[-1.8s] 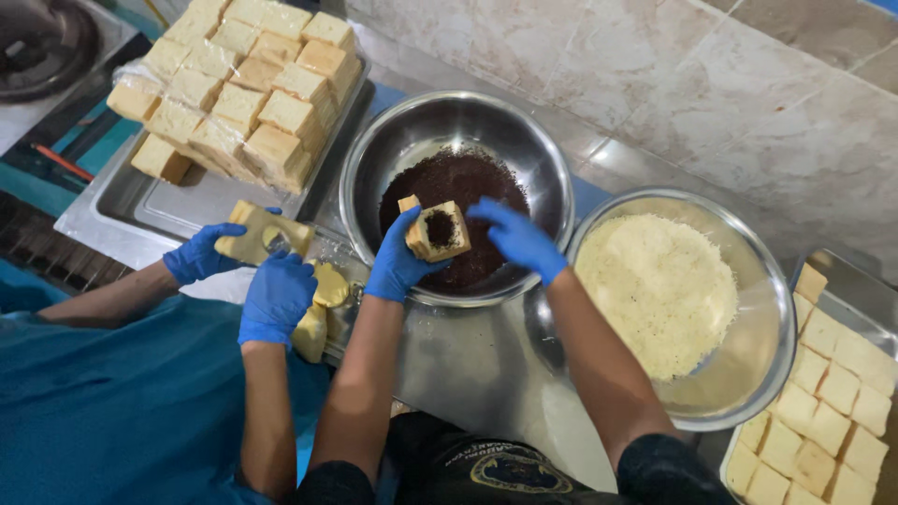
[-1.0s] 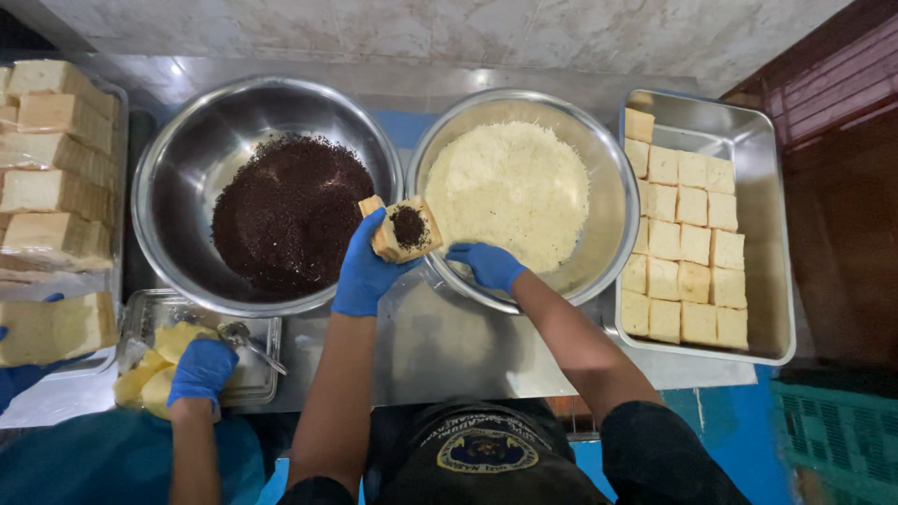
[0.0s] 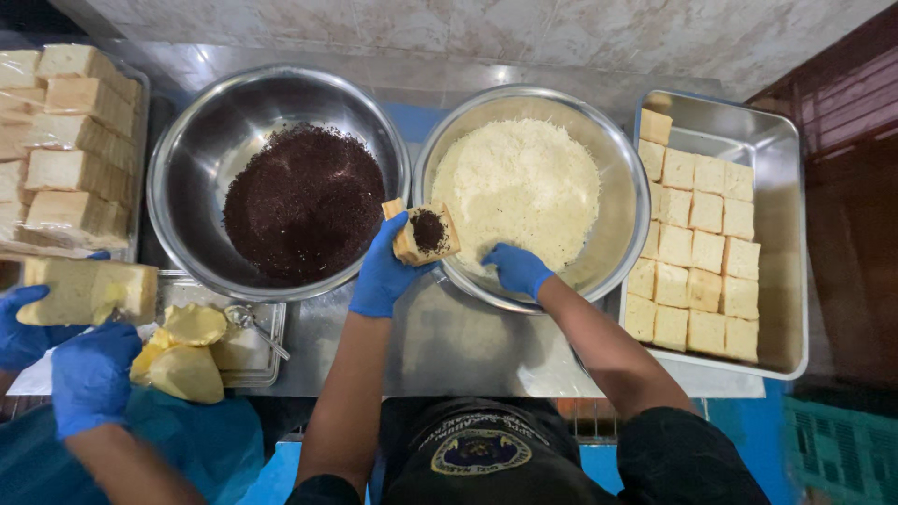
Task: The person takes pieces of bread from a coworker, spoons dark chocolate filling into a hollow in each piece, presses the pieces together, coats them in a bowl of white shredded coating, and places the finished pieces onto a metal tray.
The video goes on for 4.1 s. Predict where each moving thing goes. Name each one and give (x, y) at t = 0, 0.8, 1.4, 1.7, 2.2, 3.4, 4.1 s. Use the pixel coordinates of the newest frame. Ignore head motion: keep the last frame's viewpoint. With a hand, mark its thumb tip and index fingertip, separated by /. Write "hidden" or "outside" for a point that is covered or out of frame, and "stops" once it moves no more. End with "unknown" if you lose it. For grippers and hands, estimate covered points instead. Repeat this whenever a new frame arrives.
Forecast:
square bread sandwich piece: (424, 233) (446, 237) (486, 242) (497, 244) stops
left hand: (399, 218)/(419, 210) (427, 221)/(436, 210) (474, 226)/(470, 217) (488, 224)/(483, 215) stops
right hand: (495, 272)/(472, 265) (495, 287)/(481, 271) (514, 231)/(507, 220) (509, 228)/(502, 216) (508, 239)/(504, 228) (515, 236)/(506, 230) (515, 220)/(502, 218)

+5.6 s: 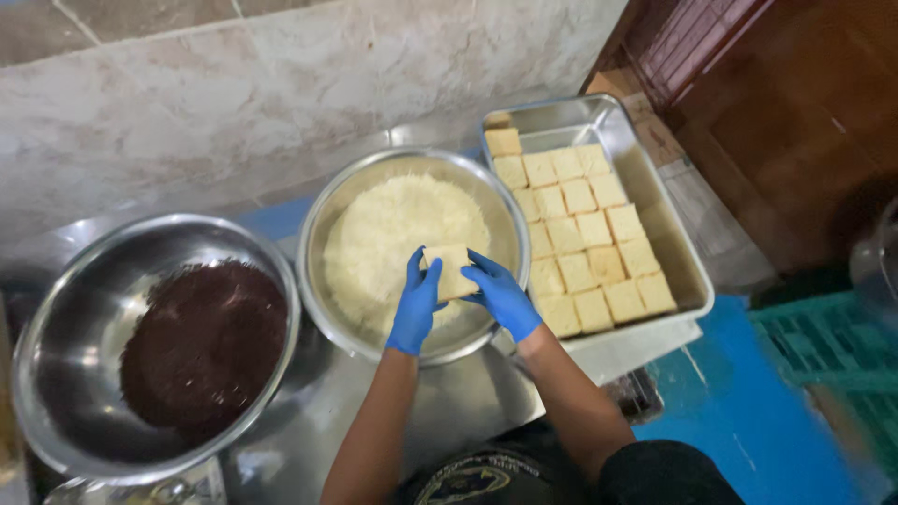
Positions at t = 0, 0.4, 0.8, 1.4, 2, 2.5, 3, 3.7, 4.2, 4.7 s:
square bread sandwich piece: (449, 272) (549, 179) (545, 138) (528, 149) (535, 136) stops
left hand: (433, 263)/(422, 250) (509, 211)/(492, 202) (471, 256)/(451, 243) (490, 263)/(472, 251) (405, 305)/(392, 288) (192, 478)/(202, 437) (134, 492)/(140, 451) (191, 430)/(213, 381) (217, 407)/(165, 417) (162, 406)/(182, 369)
right hand: (467, 269)/(462, 255) (564, 172)/(556, 164) (546, 128)/(543, 128) (524, 138)/(522, 143) (544, 101)/(545, 110) (429, 222)/(418, 222) (198, 400)/(190, 378) (255, 321)/(252, 303) (281, 382)/(267, 379) (259, 334)/(255, 336)

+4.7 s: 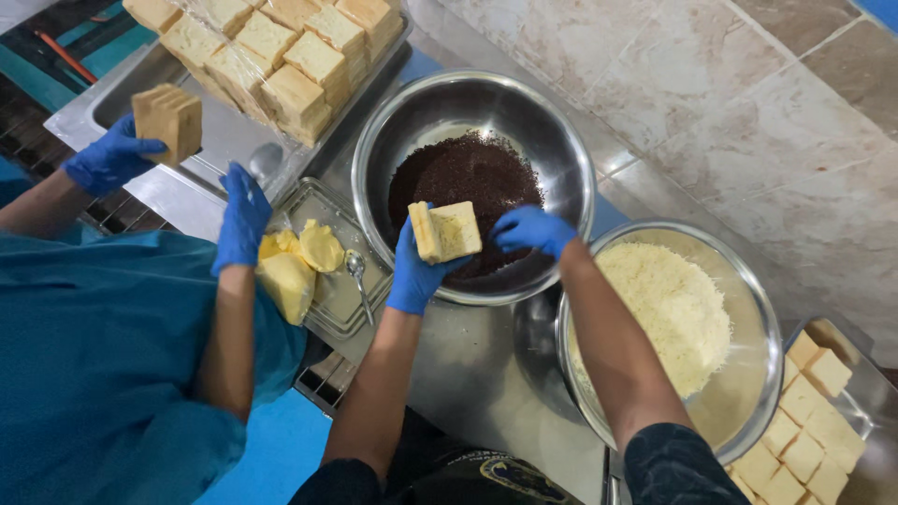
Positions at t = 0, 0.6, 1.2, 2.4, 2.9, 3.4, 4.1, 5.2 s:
square bread sandwich piece: (445, 231) (481, 228) (475, 225) (472, 225) (463, 218) (423, 224) (483, 257) (548, 291)
small metal spoon with chocolate: (494, 241) (487, 212) (482, 212) (486, 208) (478, 207) hidden hidden hidden
left hand: (410, 213)/(439, 205) (448, 202)/(482, 203) (442, 202)/(477, 200) (438, 199)/(471, 196) (430, 194)/(461, 188) (424, 228)/(416, 198) (458, 243)/(473, 225) (524, 272)/(537, 258)
right hand: (493, 241)/(485, 236) (495, 209)/(490, 201) (492, 218)/(482, 211) (498, 207)/(486, 198) (496, 215)/(479, 203) (582, 337)/(581, 325) (571, 366)/(558, 352) (581, 369)/(575, 359)

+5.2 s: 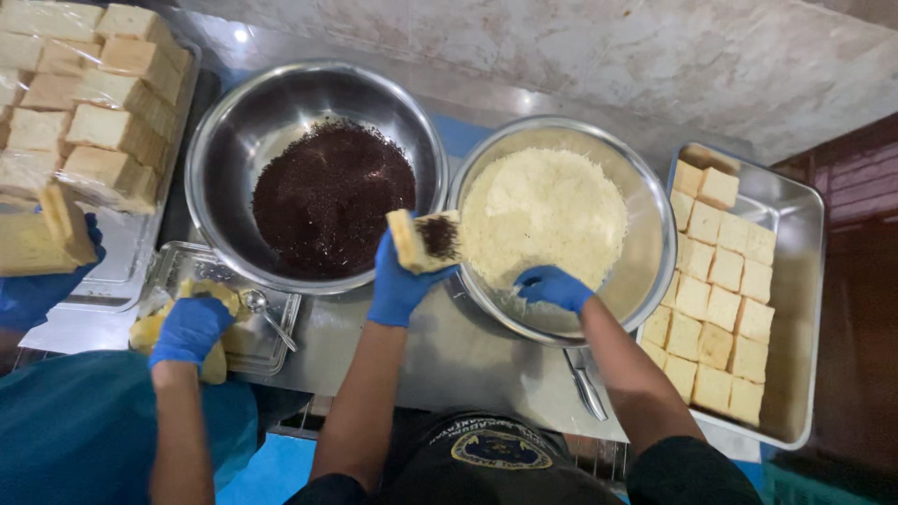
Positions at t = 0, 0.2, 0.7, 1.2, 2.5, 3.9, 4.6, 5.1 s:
square bread sandwich piece: (424, 238) (463, 236) (493, 238) (491, 237) (496, 238) (508, 249) (669, 267) (744, 209)
small metal spoon with white shreds: (516, 290) (532, 237) (507, 215) (510, 225) (506, 216) hidden hidden hidden
left hand: (400, 232)/(415, 213) (480, 259)/(457, 210) (461, 218)/(490, 214) (461, 217)/(488, 211) (466, 216)/(491, 209) (483, 224)/(505, 221) (654, 255)/(639, 232) (607, 273)/(594, 247)
right hand: (517, 291)/(511, 285) (532, 245)/(524, 239) (513, 220)/(503, 209) (514, 228)/(504, 222) (508, 224)/(500, 215) (536, 254)/(534, 233) (691, 271)/(687, 259) (759, 201)/(747, 194)

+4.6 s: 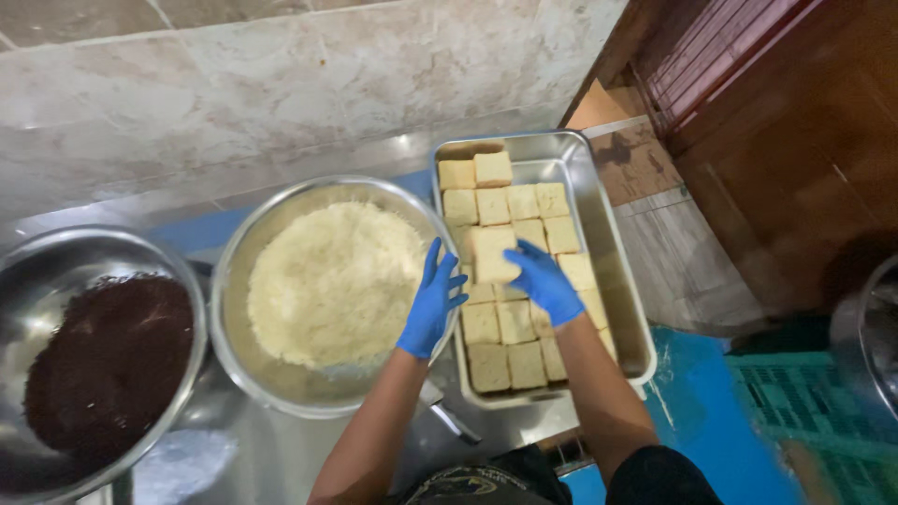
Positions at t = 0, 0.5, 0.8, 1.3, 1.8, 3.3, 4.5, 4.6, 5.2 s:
square bread sandwich piece: (494, 255) (548, 162) (535, 170) (524, 176) (523, 172) hidden (511, 177) stops
square bread sandwich piece: hidden hidden hidden hidden hidden (42, 502) outside outside (64, 421)
left hand: (449, 264)/(438, 243) (413, 303)/(401, 279) (435, 306)/(426, 288) (458, 297)/(450, 286) (448, 303)/(442, 288) (97, 466)/(111, 428) (73, 482)/(63, 455) (116, 454)/(56, 454) (75, 403)/(120, 357)
right hand: (508, 253)/(511, 239) (547, 157)/(540, 154) (529, 164)/(523, 157) (516, 166)/(512, 169) (511, 165)/(515, 166) (153, 434)/(141, 420) (202, 401)/(197, 398) (203, 401)/(201, 395) (123, 361)/(125, 358)

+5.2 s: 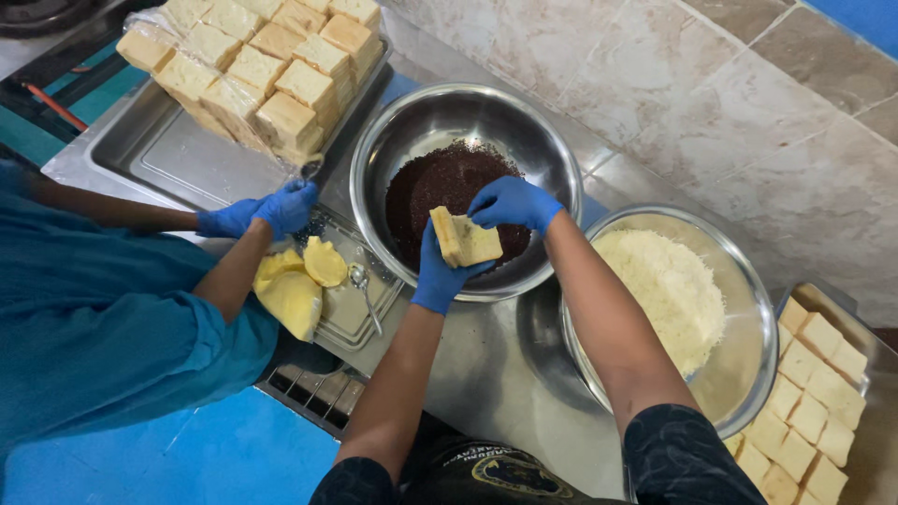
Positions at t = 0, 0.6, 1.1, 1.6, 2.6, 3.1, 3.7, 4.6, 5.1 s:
square bread sandwich piece: (464, 238) (460, 236) (459, 231) (460, 231) (458, 228) (418, 234) (468, 256) (489, 267) (504, 275)
left hand: (427, 215)/(468, 211) (423, 214)/(465, 207) (425, 211)/(465, 206) (425, 210)/(466, 208) (420, 203)/(460, 202) (431, 245)/(409, 210) (440, 238)/(470, 231) (463, 249)/(493, 243) (478, 254)/(510, 252)
right hand: (478, 219)/(471, 216) (482, 225)/(475, 218) (479, 230)/(469, 223) (482, 213)/(473, 209) (473, 211)/(465, 204) (607, 292)/(606, 286) (579, 355)/(566, 344) (577, 364)/(566, 358) (585, 380)/(573, 358)

